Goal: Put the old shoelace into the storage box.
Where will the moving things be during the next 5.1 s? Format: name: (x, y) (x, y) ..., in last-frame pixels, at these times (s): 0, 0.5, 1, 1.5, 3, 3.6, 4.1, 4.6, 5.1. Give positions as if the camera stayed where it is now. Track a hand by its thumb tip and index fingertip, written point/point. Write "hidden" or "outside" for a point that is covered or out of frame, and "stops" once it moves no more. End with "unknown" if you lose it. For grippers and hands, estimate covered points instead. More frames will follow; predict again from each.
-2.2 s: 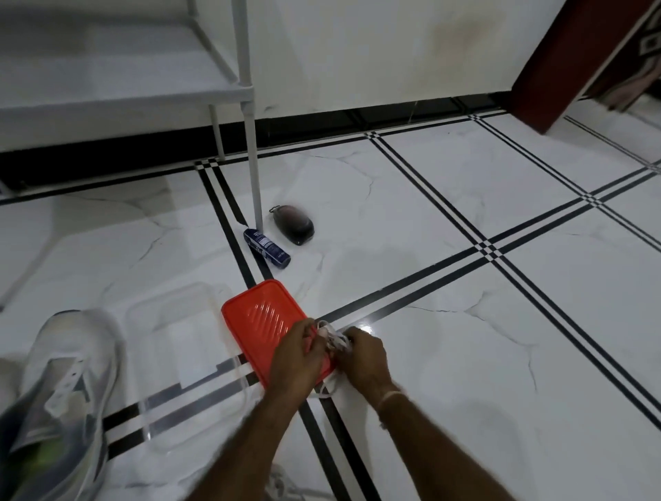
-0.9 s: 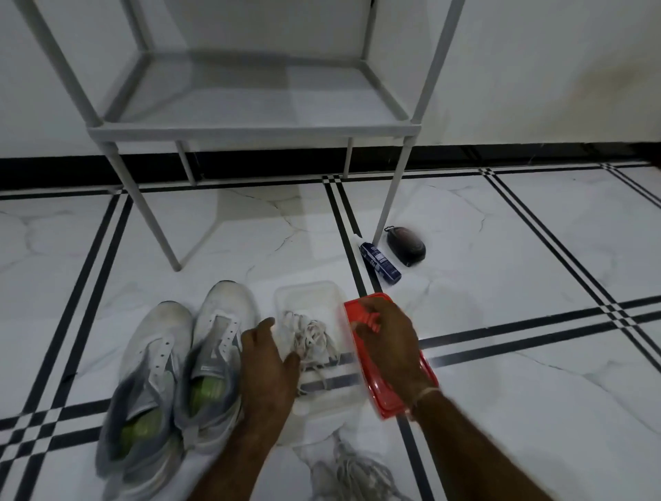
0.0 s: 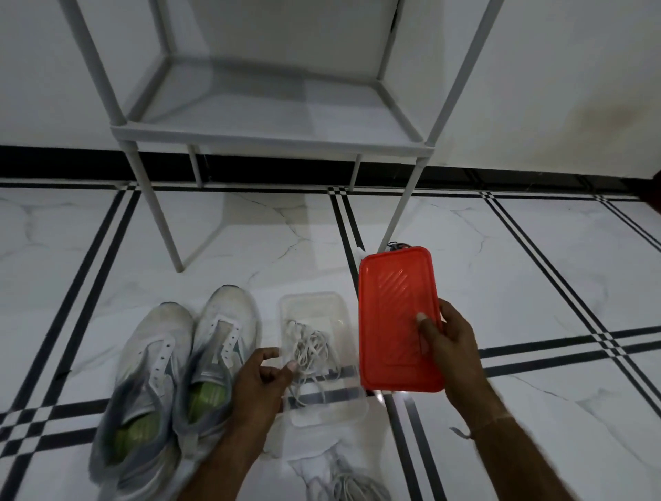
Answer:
bundled off-white shoelace: (311, 353) hidden hidden hidden hidden hidden (365, 128) (369, 130) (359, 123)
red plastic lid: (400, 319) (304, 363) (319, 357) (318, 363) (325, 300) (372, 55) (373, 61) (373, 66) (372, 78)
clear plastic box: (321, 357) (320, 354) (319, 375) (317, 382) (324, 319) (363, 153) (365, 124) (366, 127) (366, 115)
left hand: (294, 362)/(284, 352) (267, 349)/(285, 339) (287, 350)/(278, 333) (285, 356)/(279, 342) (301, 302)/(293, 284) (366, 71)/(346, 49) (365, 74)/(359, 69) (367, 76)/(348, 80) (298, 191)/(274, 172)
right hand: (420, 311)/(420, 297) (299, 377)/(305, 342) (338, 364)/(349, 337) (341, 364)/(349, 343) (365, 303)/(356, 284) (422, 77)/(403, 66) (412, 81)/(398, 80) (410, 80)/(403, 91) (349, 175)/(357, 158)

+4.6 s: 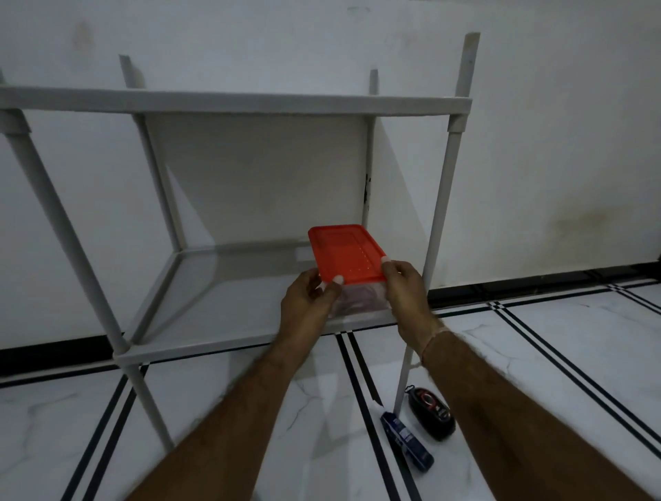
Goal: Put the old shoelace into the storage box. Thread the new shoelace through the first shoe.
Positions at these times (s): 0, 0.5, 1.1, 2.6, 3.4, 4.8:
red plastic lid: (349, 253) (349, 267) stops
left hand: (343, 274)/(329, 269) (288, 412)/(264, 387) outside outside outside outside
right hand: (384, 259)/(381, 263) (340, 379)/(346, 354) outside outside outside outside

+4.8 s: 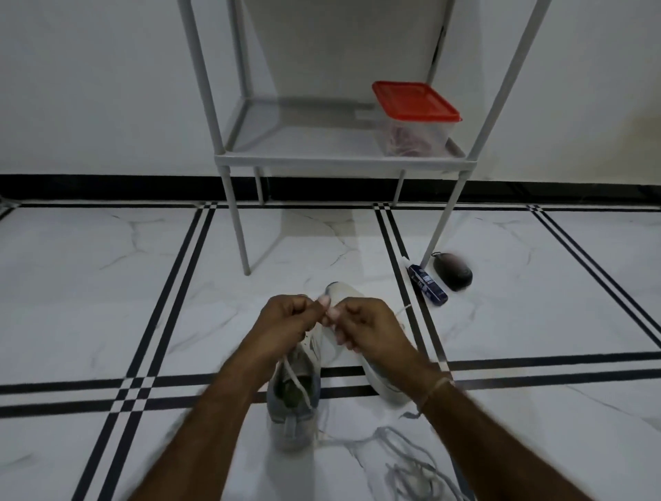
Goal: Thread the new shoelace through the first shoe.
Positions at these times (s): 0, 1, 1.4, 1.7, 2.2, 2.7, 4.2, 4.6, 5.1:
white sneaker with green insole: (294, 387) (294, 387) (294, 387) (294, 387) (294, 387) (294, 387) (295, 427) stops
long white shoelace: (325, 318) (321, 306) (319, 314) (318, 322) (320, 325) (315, 330) (324, 364) (319, 364) (315, 364)
left hand: (328, 295)/(327, 325) (310, 295)/(303, 315) (325, 309)/(321, 324) (286, 321)/(288, 327) (296, 323)/(299, 329) (305, 324)/(300, 327) (276, 389)/(285, 381) (277, 391)/(285, 380) (279, 379)/(286, 381)
right hand: (331, 309)/(326, 322) (342, 302)/(337, 323) (320, 320)/(314, 312) (349, 327)/(341, 335) (337, 326)/(333, 334) (320, 331)/(317, 331) (292, 382)/(298, 387) (289, 386)/(293, 388) (290, 383)/(293, 384)

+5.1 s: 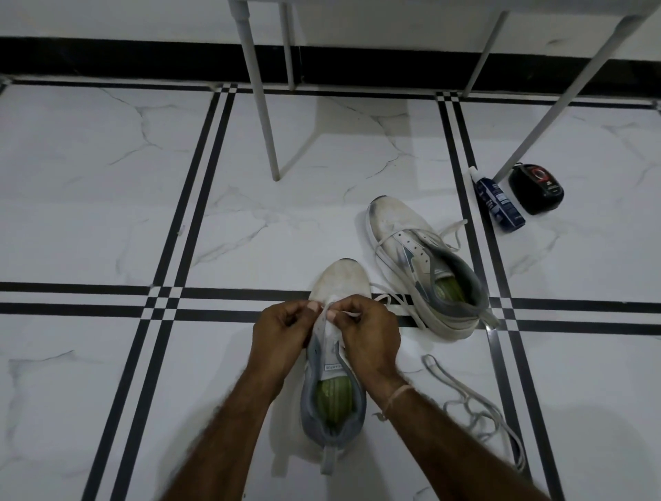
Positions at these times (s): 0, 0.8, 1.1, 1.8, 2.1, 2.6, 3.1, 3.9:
long white shoelace: (362, 294) (337, 311) (309, 302) (338, 311) (324, 307) (320, 306) (328, 306) (327, 307)
left hand: (317, 306)/(326, 309) (328, 304)/(313, 306) (236, 247)/(239, 255) (324, 300)/(315, 310) (295, 284)/(296, 293) (295, 293)/(305, 304) (324, 299)/(320, 307) (321, 301)/(321, 301)
right hand: (329, 310)/(333, 311) (332, 324)/(338, 310) (336, 324)/(340, 311) (337, 322)/(342, 311) (337, 323)/(344, 310) (342, 310)/(347, 307) (344, 308)/(348, 314) (350, 309)/(351, 319)

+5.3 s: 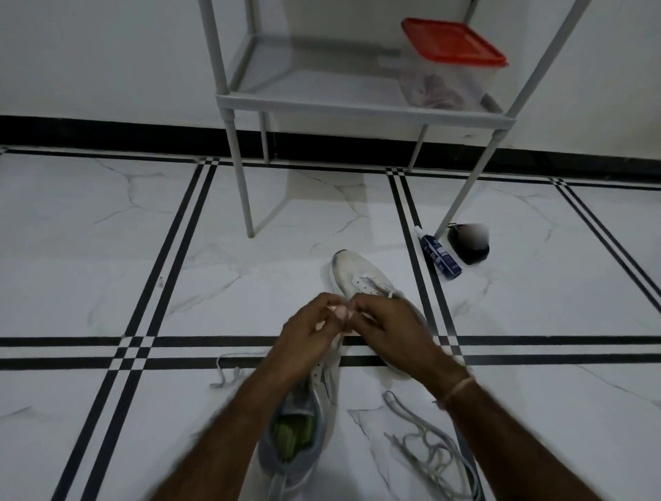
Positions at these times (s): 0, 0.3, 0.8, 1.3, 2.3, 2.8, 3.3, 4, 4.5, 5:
white sneaker with green insole: (299, 413) (299, 413) (299, 413) (299, 413) (306, 399) (303, 397) (300, 400) (301, 401) stops
long white shoelace: (344, 313) (338, 321) (327, 318) (320, 329) (310, 353) (310, 354) (319, 356) (319, 355) (319, 353) (308, 351)
left hand: (341, 305)/(350, 312) (309, 301)/(312, 293) (323, 312)/(326, 326) (311, 327)/(314, 330) (311, 355)/(310, 358) (313, 353)/(306, 360) (315, 357)/(315, 357) (314, 359)/(311, 358) (308, 363)/(285, 329) (302, 357)/(292, 343)
right hand: (343, 311)/(346, 325) (343, 310)/(339, 324) (336, 316)/(335, 318) (337, 330)/(330, 330) (324, 358)/(323, 368) (326, 358)/(321, 366) (326, 360)/(325, 360) (319, 355)/(326, 362) (315, 347)/(327, 358) (329, 337)/(338, 318)

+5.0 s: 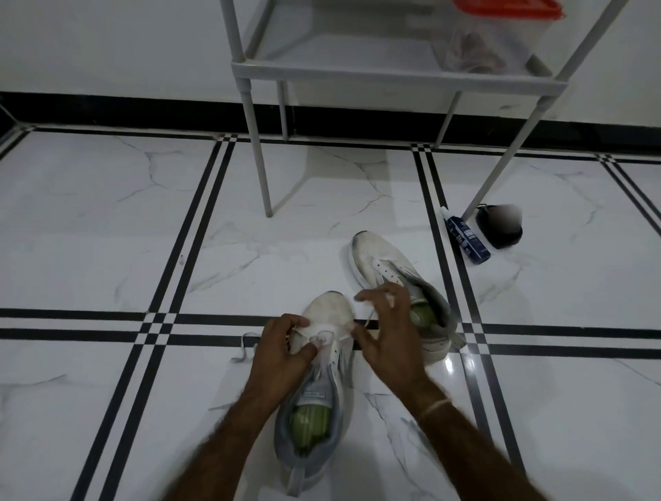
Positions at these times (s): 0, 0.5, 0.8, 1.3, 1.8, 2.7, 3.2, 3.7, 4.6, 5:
long white shoelace: (325, 335) (333, 335) (332, 333) (335, 335) (334, 334) (331, 334) (328, 322) (339, 211) outside outside
left hand: (320, 340)/(310, 325) (306, 344)/(307, 340) (302, 339)/(306, 339) (305, 343)/(304, 340) (309, 343)/(307, 339) (323, 325)/(307, 342) (302, 307)/(313, 321) (304, 160)/(329, 169) outside unknown
right hand: (347, 322)/(357, 303) (364, 316)/(366, 331) (344, 328)/(353, 326) (361, 317)/(361, 329) (345, 332)/(346, 334) (329, 331)/(343, 353) (347, 310)/(343, 325) (389, 163)/(368, 174) outside outside

